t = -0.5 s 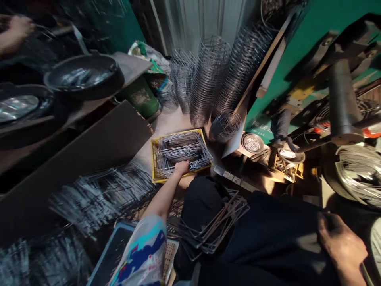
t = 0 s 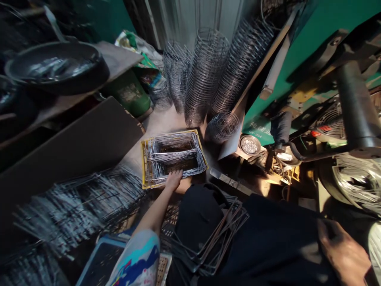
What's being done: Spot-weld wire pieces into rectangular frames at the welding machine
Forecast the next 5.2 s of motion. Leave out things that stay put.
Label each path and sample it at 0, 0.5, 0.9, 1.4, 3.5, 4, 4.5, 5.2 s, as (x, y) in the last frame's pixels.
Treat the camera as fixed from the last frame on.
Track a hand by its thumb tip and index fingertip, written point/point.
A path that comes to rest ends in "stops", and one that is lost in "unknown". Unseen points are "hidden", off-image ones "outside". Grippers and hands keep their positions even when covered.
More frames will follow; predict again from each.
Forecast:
rectangular wire frame: hidden hidden hidden (213, 238) hidden hidden hidden (303, 284)
left hand: (179, 178)/(182, 171) (178, 179)/(179, 172) (180, 180)/(182, 167) (188, 253)/(180, 255) unknown

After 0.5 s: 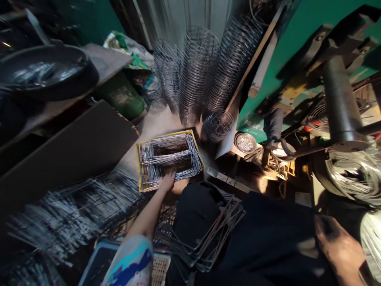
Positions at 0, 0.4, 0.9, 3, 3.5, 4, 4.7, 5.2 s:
rectangular wire frame: hidden hidden (209, 237) hidden hidden hidden (295, 278) (304, 280)
left hand: (174, 180)/(176, 174) (176, 181)/(178, 169) (184, 254)/(175, 256) unknown
right hand: (315, 217)/(317, 222) (317, 220)/(318, 223) (324, 225)/(323, 225) outside outside unknown

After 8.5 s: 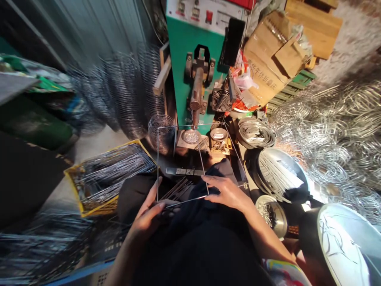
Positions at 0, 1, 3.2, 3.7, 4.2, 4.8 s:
rectangular wire frame: (199, 161) (192, 125) hidden hidden (197, 148) (196, 142)
straight wire rod: (201, 161) (190, 125) hidden hidden hidden hidden
short wire piece: hidden hidden hidden hidden (274, 207) (199, 152)
left hand: (167, 204)/(160, 180) (163, 155)/(158, 141) unknown
right hand: (207, 199)/(200, 177) (198, 152)/(197, 135) (271, 193)/(271, 195) unknown

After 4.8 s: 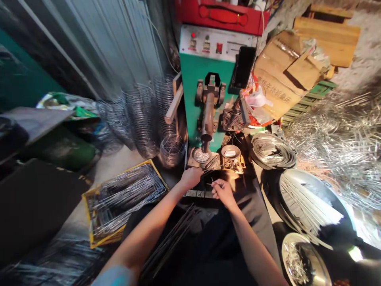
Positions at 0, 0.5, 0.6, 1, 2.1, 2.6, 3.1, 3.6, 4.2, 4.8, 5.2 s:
rectangular wire frame: (208, 168) (208, 172) (207, 170) (204, 166) (199, 157) (198, 159) (199, 160) (204, 159) (158, 181) (114, 205) (114, 207)
short wire piece: (212, 182) (213, 174) (212, 171) (207, 169) (203, 158) (204, 156) (206, 155) (208, 154) hidden hidden hidden
left hand: (202, 172)/(200, 175) (195, 181)/(193, 188) (193, 183)/(192, 190) (188, 184)/(187, 191) (186, 173)/(185, 181) (186, 173)/(185, 180) (186, 164)/(183, 171) (188, 159)/(186, 166) (151, 187)/(149, 193) (79, 214)/(88, 212) (93, 227)/(94, 234)
right hand: (211, 182)/(213, 187) (214, 172)/(215, 178) (212, 170)/(213, 175) (208, 168)/(208, 173) (204, 157)/(208, 164) (203, 157)/(207, 162) (207, 155)/(210, 161) (210, 155)/(212, 160) (241, 190)/(245, 191) (238, 191)/(242, 191) (236, 190)/(240, 190)

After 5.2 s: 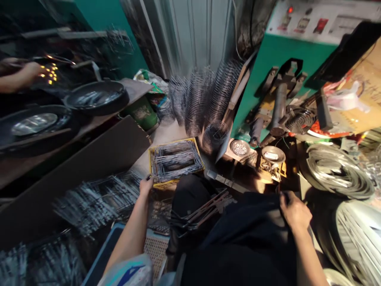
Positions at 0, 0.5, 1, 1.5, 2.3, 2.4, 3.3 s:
rectangular wire frame: hidden (214, 210) (214, 210) (218, 209) (217, 199) (209, 200) (196, 191)
left hand: (160, 172)/(159, 176) (195, 219)/(190, 221) (194, 218)/(193, 218) (199, 220)/(199, 218) (204, 204)/(199, 208) (205, 202)/(200, 206) (184, 169)/(179, 173)
right hand: (282, 193)/(284, 195) (285, 194)/(287, 197) (298, 204)/(300, 205) (294, 202)/(296, 203) (251, 196)/(245, 188) (233, 197)/(225, 189) (232, 199)/(230, 197)

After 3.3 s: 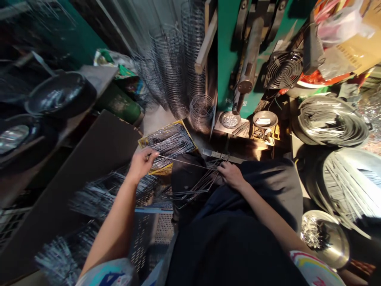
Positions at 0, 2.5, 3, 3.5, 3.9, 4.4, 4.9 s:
rectangular wire frame: (183, 171) hidden (244, 185) (223, 180) (240, 176) (238, 173) (240, 172)
straight wire rod: hidden hidden (352, 190) (352, 186) (304, 180) (261, 181) (259, 174)

